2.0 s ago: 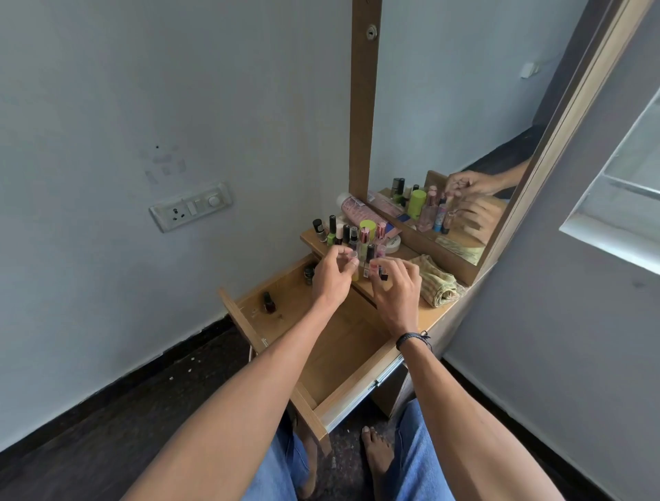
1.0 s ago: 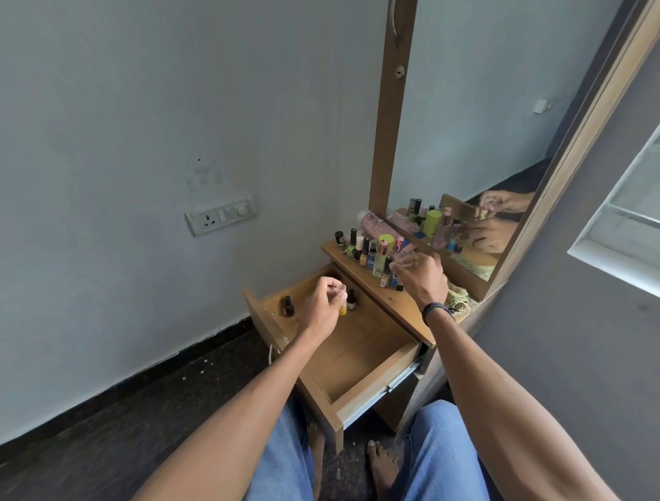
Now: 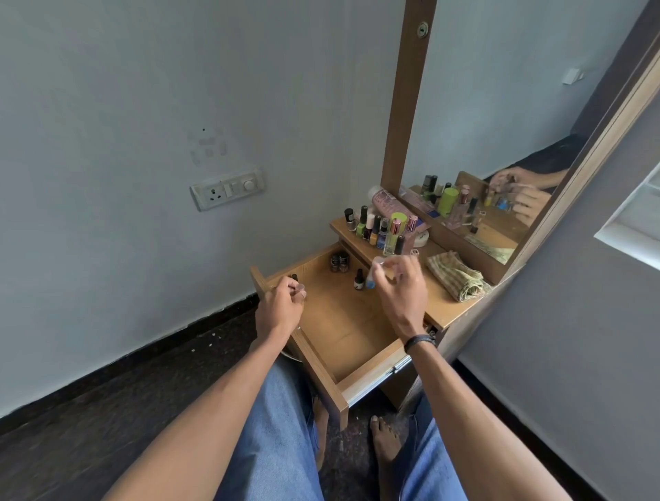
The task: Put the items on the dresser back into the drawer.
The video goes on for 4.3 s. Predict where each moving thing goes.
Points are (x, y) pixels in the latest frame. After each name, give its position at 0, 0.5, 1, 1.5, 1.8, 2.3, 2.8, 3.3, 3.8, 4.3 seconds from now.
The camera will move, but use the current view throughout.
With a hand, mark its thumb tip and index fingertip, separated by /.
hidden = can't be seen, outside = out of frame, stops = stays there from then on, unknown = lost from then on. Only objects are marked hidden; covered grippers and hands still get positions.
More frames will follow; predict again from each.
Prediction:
yellow lip balm tube: (296, 296) (298, 292) (301, 318) (303, 321) hidden hidden hidden hidden (306, 321) (306, 322)
blue lip balm tube: (372, 277) (332, 307) (311, 326) (306, 328) (305, 327) (303, 323) (304, 323) (305, 324) (308, 329) (308, 329)
pink lip balm tube: (367, 280) (345, 299) (327, 318) hidden hidden hidden (324, 323) (311, 331) stops
left hand: (301, 291)/(297, 289) (295, 285)/(292, 281) (302, 308)/(298, 306) (304, 312)/(304, 307) (301, 312)/(308, 309) (294, 302)/(305, 304) (296, 306)/(306, 309) (294, 306)/(305, 312) (300, 311)/(309, 315) (307, 314)/(308, 319)
right hand: (378, 265)/(385, 269) (331, 297)/(336, 298) (315, 322)/(314, 316) (306, 325)/(312, 325) (310, 329)/(311, 325) (321, 334)/(313, 324) (314, 336)/(313, 324) (313, 342)/(311, 328) stops

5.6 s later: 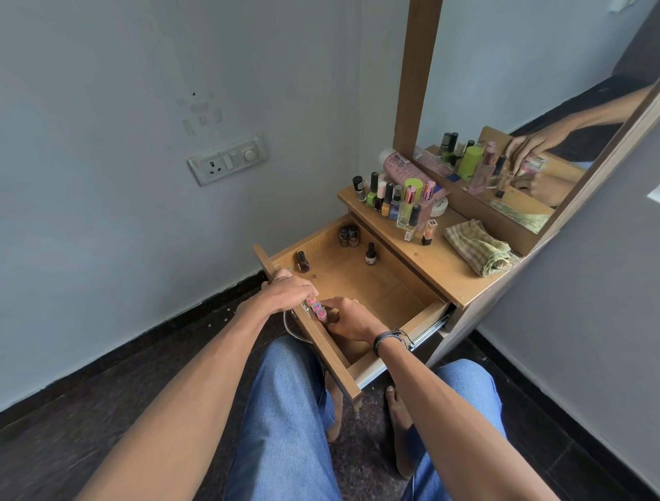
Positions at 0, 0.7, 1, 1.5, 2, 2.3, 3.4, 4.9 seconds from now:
pale nail polish with dark cap: (411, 222) (411, 222) (411, 222) (412, 222) (411, 223) (391, 230) (305, 260) (300, 264)
peach lipstick with black base: (429, 231) (429, 231) (429, 231) (428, 230) (419, 230) (414, 235) (349, 342) (352, 359)
left hand: (308, 294)/(318, 297) (322, 276)/(326, 271) (385, 242)/(378, 231) (415, 235)/(401, 225) (414, 233)/(404, 229) (388, 237)/(385, 240) (304, 266)/(296, 264) (298, 272)/(297, 263)
right hand: (332, 324)/(317, 309) (366, 283)/(357, 268) (441, 234)/(449, 220) (423, 241)/(428, 233) (421, 243)/(418, 232) (418, 246)/(414, 240) (354, 346)/(344, 344) (311, 261)/(309, 255)

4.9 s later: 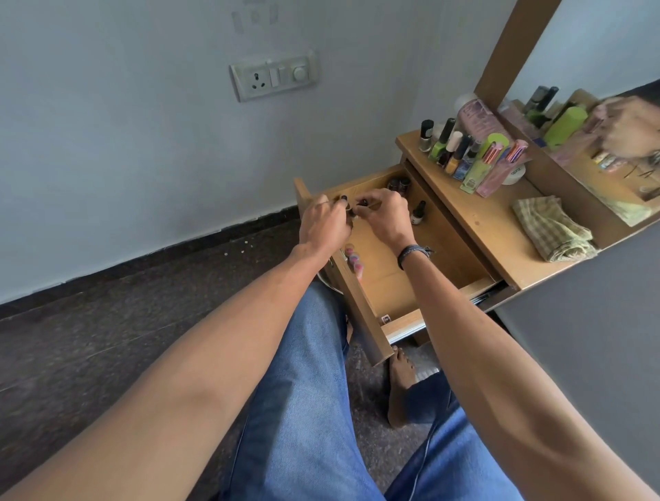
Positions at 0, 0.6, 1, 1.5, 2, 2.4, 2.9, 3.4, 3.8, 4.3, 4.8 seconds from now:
pale nail polish with dark cap: (344, 210) (340, 215) (336, 216) (331, 207) stops
pale green perfume bottle: (481, 169) (481, 169) (481, 169) (481, 169) (481, 169) (481, 169) (480, 170) (476, 170) (464, 182) (386, 258) (386, 295)
pink perfume bottle: (501, 170) (501, 170) (501, 170) (501, 170) (501, 170) (501, 170) (499, 172) (487, 174) (482, 187) (417, 267) (406, 284)
left hand: (340, 218)/(340, 208) (322, 212)/(311, 181) (324, 213)/(308, 185) (325, 210)/(311, 184) (326, 209)/(312, 182) (364, 194)/(371, 165) (473, 194)/(470, 168) (469, 191)/(470, 169) (465, 202)/(465, 177) (393, 271)/(383, 255) (389, 300)/(385, 286)
right hand: (357, 209)/(356, 202) (336, 226)/(335, 216) (347, 235)/(338, 238) (346, 229)/(327, 228) (404, 211)/(391, 206) (500, 191)/(521, 180) (491, 185)/(513, 165) (476, 195)/(497, 167) (468, 207)/(481, 179) (414, 288)/(416, 270) (395, 299)/(407, 272)

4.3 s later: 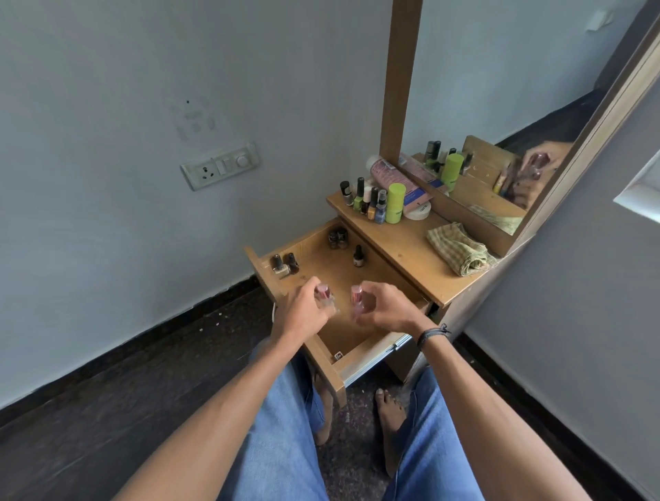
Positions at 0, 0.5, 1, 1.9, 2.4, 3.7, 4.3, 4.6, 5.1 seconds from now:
pale green perfume bottle: (326, 300) (335, 334) (333, 338) (336, 343) stops
pink perfume bottle: (358, 303) (356, 321) (354, 333) (355, 336) stops
small blue bottle: (381, 209) (381, 209) (381, 209) (381, 209) (381, 209) (382, 199) (376, 209) (357, 249) (336, 325)
lime green cylindrical container: (395, 204) (395, 204) (395, 204) (395, 204) (395, 204) (396, 199) (394, 203) (392, 211) (391, 218)
left hand: (335, 310)/(323, 298) (338, 338)/(332, 326) (323, 343)/(329, 336) (311, 336)/(330, 344) (315, 335)/(338, 324) (387, 206)/(383, 187) (381, 208)/(377, 204) (358, 240)/(356, 237) (342, 314)/(340, 310)
right hand: (357, 322)/(355, 305) (345, 337)/(354, 309) (341, 346)/(359, 338) (345, 345)/(350, 335) (345, 352)/(350, 339) (390, 211)/(404, 202) (390, 211)/(405, 204) (388, 216)/(402, 212) (386, 224)/(399, 218)

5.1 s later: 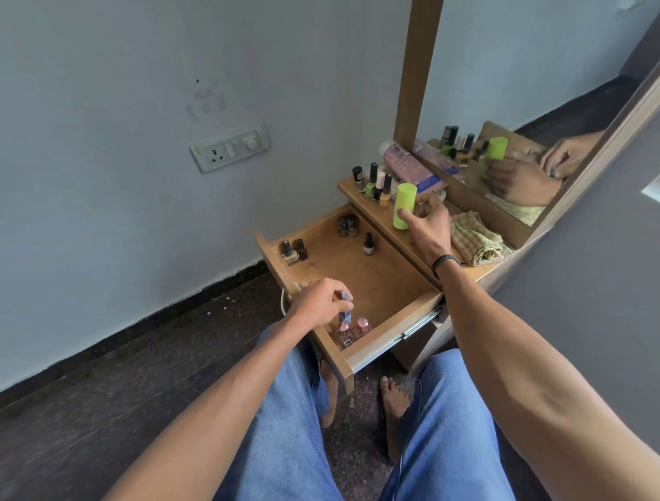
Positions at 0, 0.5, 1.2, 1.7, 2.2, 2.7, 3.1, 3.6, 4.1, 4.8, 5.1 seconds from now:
small blue bottle: (344, 312) (351, 323) stops
lime green cylindrical container: (404, 206) (403, 205) (403, 205) (404, 204) (371, 238) (339, 278) (333, 280) (347, 268) (374, 253) (378, 248) (378, 248)
left hand: (351, 302)/(349, 298) (356, 313)/(356, 313) (365, 299)/(360, 320) (357, 284)/(358, 297) (310, 266)/(318, 260) (281, 271)/(274, 249) (287, 272)/(281, 251) (288, 274)/(285, 253) stops
right hand: (399, 211)/(413, 205) (398, 210)/(412, 204) (398, 211)/(412, 204) (399, 209)/(412, 203) (368, 248)/(378, 235) (339, 291)/(346, 274) (332, 293)/(339, 277) (345, 280)/(352, 265) (367, 265)/(370, 274) (366, 251)/(359, 250) (383, 190)/(403, 190)

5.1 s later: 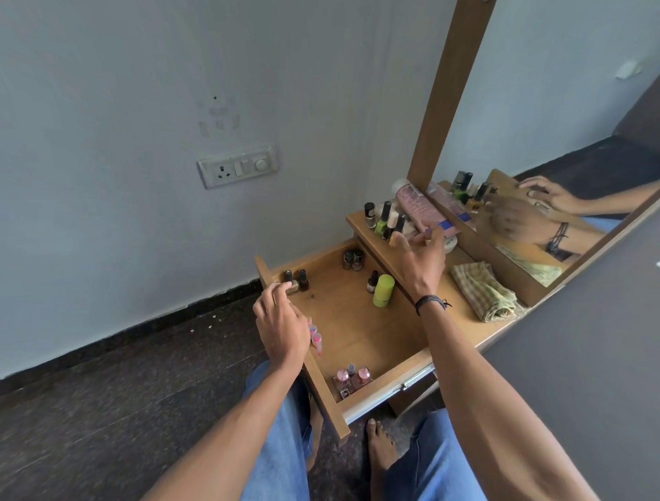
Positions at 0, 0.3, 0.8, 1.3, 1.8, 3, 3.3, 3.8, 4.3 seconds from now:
green nail polish with black cap: (383, 219) (383, 219) (383, 219) (383, 221) (384, 223) (316, 299) (317, 306) stops
pair of nail polishes, white-capped and orange: (394, 227) (394, 227) (395, 226) (395, 226) (398, 229) (354, 310) (352, 314) (349, 319) (350, 320)
left hand: (289, 310)/(292, 288) (295, 308)/(297, 280) (381, 216)/(388, 188) (383, 211)/(396, 204) (386, 213)/(396, 205) (311, 291)/(323, 284) (309, 297)/(322, 294) (311, 302)/(325, 293) (320, 305)/(322, 294)
right hand: (397, 232)/(417, 234) (383, 228)/(404, 217) (388, 226)/(399, 223) (393, 226)/(397, 229) (395, 229)/(399, 239) (350, 311)/(356, 314) (349, 315)/(355, 313) (343, 327)/(351, 321) (343, 332)/(353, 310)

